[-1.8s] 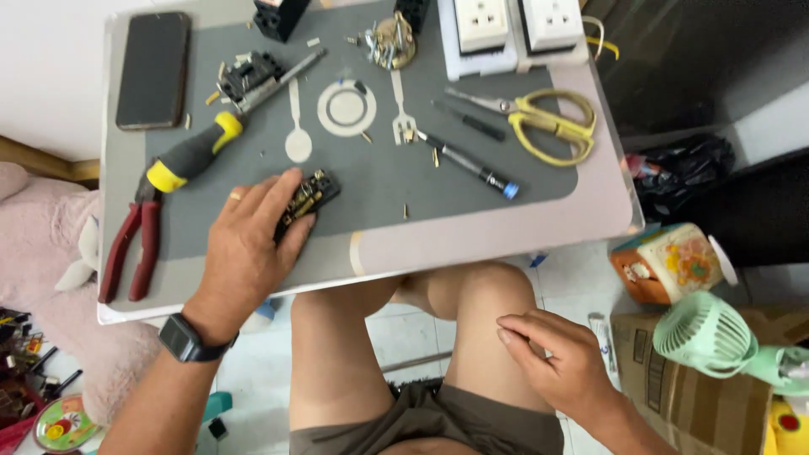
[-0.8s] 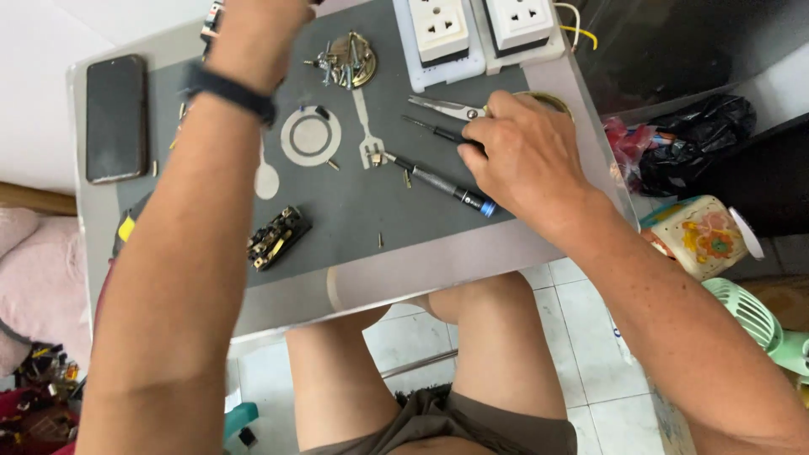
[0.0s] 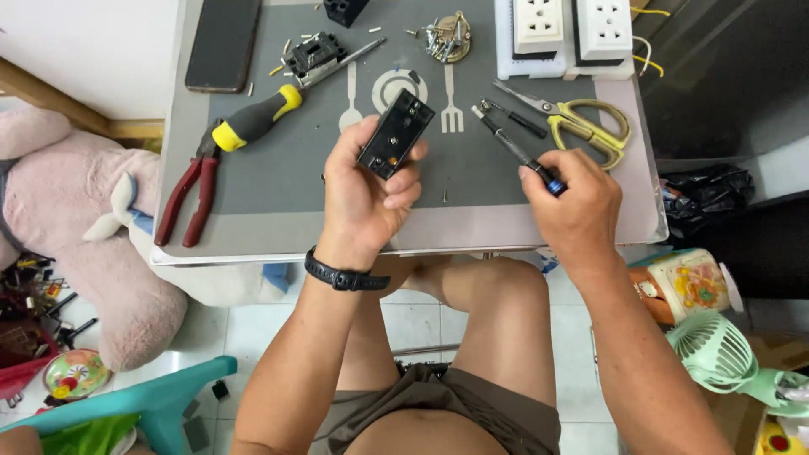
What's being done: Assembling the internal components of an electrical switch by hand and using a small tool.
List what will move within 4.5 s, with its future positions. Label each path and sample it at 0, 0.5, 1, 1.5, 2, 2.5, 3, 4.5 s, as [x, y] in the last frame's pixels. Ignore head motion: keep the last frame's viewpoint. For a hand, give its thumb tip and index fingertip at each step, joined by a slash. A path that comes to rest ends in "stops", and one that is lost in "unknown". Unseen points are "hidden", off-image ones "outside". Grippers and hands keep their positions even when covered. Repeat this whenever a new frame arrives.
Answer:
closed black switch housing: [396, 134] [474, 105] [438, 97] [452, 131] [463, 141] [455, 139] [442, 135] [434, 128]
precision screwdriver with blue cap: [518, 150] [530, 180] [579, 187] [542, 189] [537, 195] [526, 174] [497, 161] [470, 137]
left hand: [364, 114]/[403, 127] [452, 98]/[476, 106] [410, 93]/[437, 92] [418, 110]/[445, 117] [436, 124]/[441, 116] [426, 122]/[443, 121] [417, 118]/[434, 122] [411, 111]/[431, 114]
right hand: [523, 168]/[540, 162] [534, 188]/[540, 180] [597, 214]/[601, 197] [569, 203]/[576, 201] [560, 202]/[568, 206] [538, 176]/[550, 161] [508, 150]/[517, 134] [487, 134]/[469, 110]

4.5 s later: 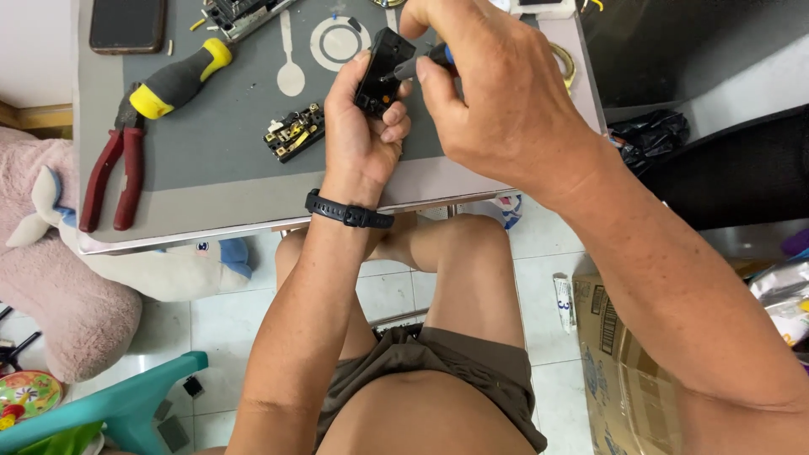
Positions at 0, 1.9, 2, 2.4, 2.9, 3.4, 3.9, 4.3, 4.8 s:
closed black switch housing: [383, 73] [371, 69] [368, 67] [358, 54] [359, 46] outside hidden hidden hidden
precision screwdriver with blue cap: [418, 66] hidden [422, 53] [442, 60] [460, 103] [511, 108] [515, 118] [546, 123] [534, 138]
left hand: [357, 57]/[379, 60] [344, 51]/[370, 56] [344, 50]/[369, 54] [331, 36]/[354, 44] [360, 63]/[337, 17] outside [392, 38]/[394, 31] [418, 107]/[420, 109] [430, 63]/[439, 52]

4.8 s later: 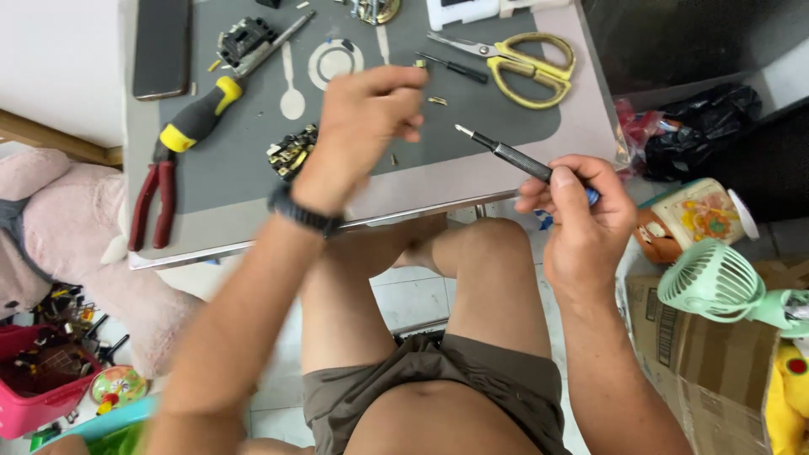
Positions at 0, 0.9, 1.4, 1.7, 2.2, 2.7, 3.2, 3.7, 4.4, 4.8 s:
open black switch base with brass contacts: [293, 152] [293, 152] [293, 152] [293, 152] [293, 152] [291, 159] [299, 156] [299, 156] [266, 122] [227, 95]
precision screwdriver with blue cap: [526, 163] [444, 159] [447, 159] [448, 150] [457, 137] [446, 150] [427, 152] [422, 155] [424, 159] [343, 151]
tiny screw: hidden [386, 113] [388, 118] [384, 112] [389, 96] [369, 108] [350, 113] [347, 118] [345, 121] [251, 119]
left hand: [413, 97]/[426, 82] [372, 118]/[370, 102] [374, 120]/[368, 104] [374, 118]/[373, 100] [293, 187]/[266, 152] [292, 181]/[288, 137] [297, 176]/[294, 134] [292, 176]/[295, 131] [264, 148]/[250, 102] [201, 98]/[208, 60]
right hand: [560, 178]/[556, 167] [470, 172]/[465, 165] [472, 167]/[466, 163] [474, 161]/[469, 152] [491, 152]/[487, 142] [482, 163]/[476, 153] [464, 163]/[456, 154] [460, 164]/[448, 158] [464, 167]/[450, 161] [384, 156]/[372, 151]

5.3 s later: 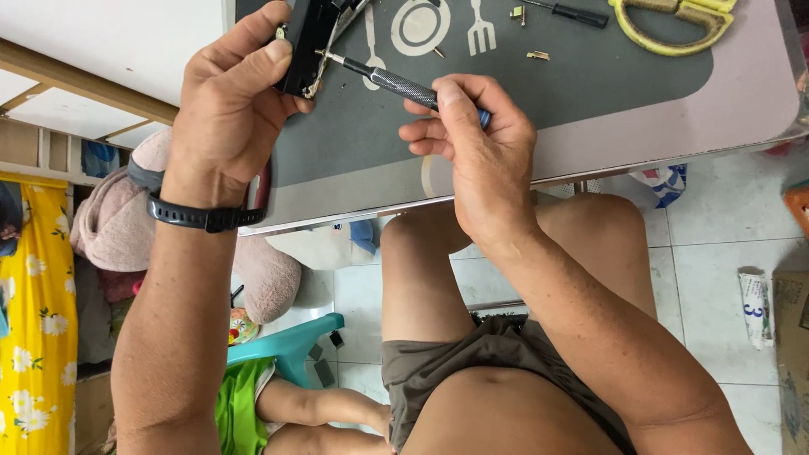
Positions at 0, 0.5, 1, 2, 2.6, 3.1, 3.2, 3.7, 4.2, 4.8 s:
open black switch base with brass contacts: [305, 45] [315, 46] [320, 51] [318, 51] [320, 52] [317, 65] [314, 63] [315, 67] [319, 75] [322, 87]
precision screwdriver with blue cap: [408, 88] [406, 92] [407, 92] [400, 90] [399, 83] [391, 93] [387, 92] [381, 98] [382, 103] [385, 111]
left hand: [275, 49]/[285, 12] [293, 56]/[290, 14] [297, 63]/[297, 23] [298, 67]/[291, 19] [302, 67]/[293, 23] [302, 80]/[293, 35] [297, 79]/[288, 32] [300, 83]/[289, 37] [305, 92]/[292, 42] [309, 99]/[301, 57]
right hand: [446, 94]/[434, 90] [433, 103]/[426, 93] [436, 116]/[437, 97] [447, 89]/[440, 123] [436, 98]/[437, 64] [433, 93]/[439, 129] [417, 124]/[429, 99] [425, 103]/[427, 132] [419, 115]/[425, 129] [404, 129]/[429, 123]

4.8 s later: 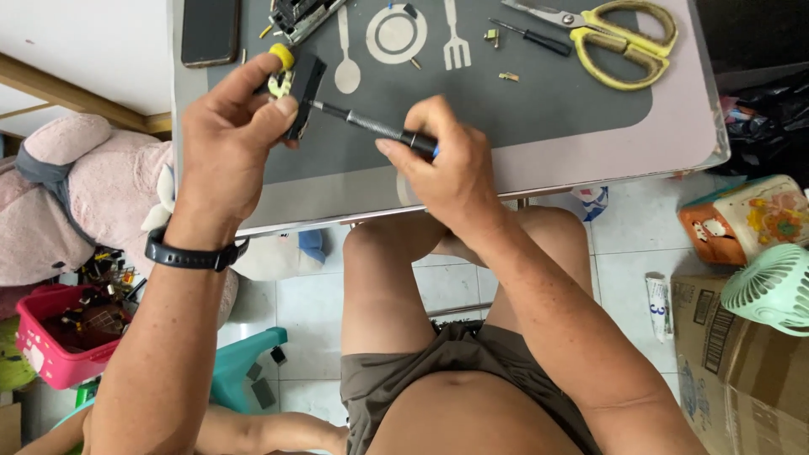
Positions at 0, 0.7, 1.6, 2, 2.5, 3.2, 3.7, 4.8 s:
open black switch base with brass contacts: [298, 95] [302, 114] [298, 105] [307, 78] [324, 99] [319, 139] [310, 139] [316, 134]
precision screwdriver with blue cap: [375, 126] [363, 149] [342, 142] [358, 118] [414, 117] [474, 78] stops
left hand: [286, 107]/[277, 62] [294, 132]/[282, 83] [290, 120]/[279, 72] [304, 90]/[303, 47] [327, 129]/[316, 62] [313, 166]/[328, 112] [317, 166]/[320, 95] [305, 136]/[308, 105]
right hand: [386, 143]/[412, 139] [366, 172]/[385, 149] [355, 151]/[371, 150] [375, 128]/[391, 134] [434, 130]/[441, 131] [355, 152]/[355, 126] [331, 138]/[334, 136] [347, 140]/[333, 103]

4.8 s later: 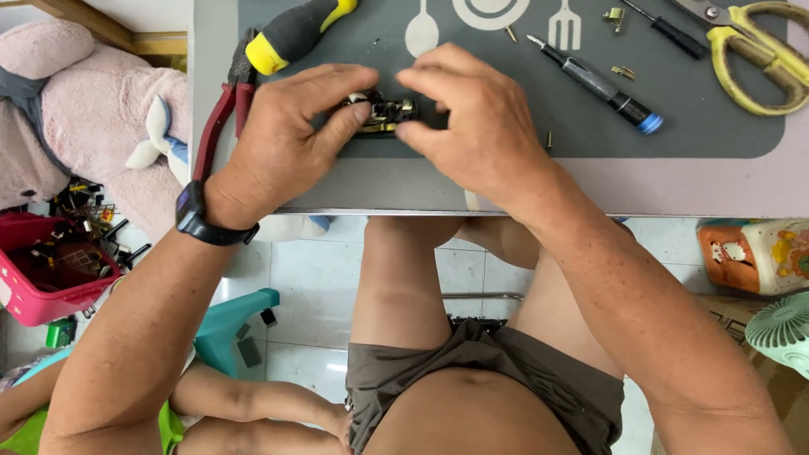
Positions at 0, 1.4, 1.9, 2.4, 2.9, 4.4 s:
open black switch base with brass contacts: [383, 115] [456, 120] [448, 143] [448, 143] [448, 143] [439, 114]
small black switch toggle: hidden [360, 89] [359, 101] [354, 63] [357, 64] [363, 95]
left hand: [363, 114]/[375, 76] [348, 94]/[352, 90] [353, 118]/[360, 83] [353, 82]/[355, 54] [359, 80]/[356, 45] [362, 118]/[364, 79]
right hand: [410, 125]/[404, 78] [494, 141]/[492, 70] [514, 195]/[519, 143] [621, 404]/[610, 400] unknown

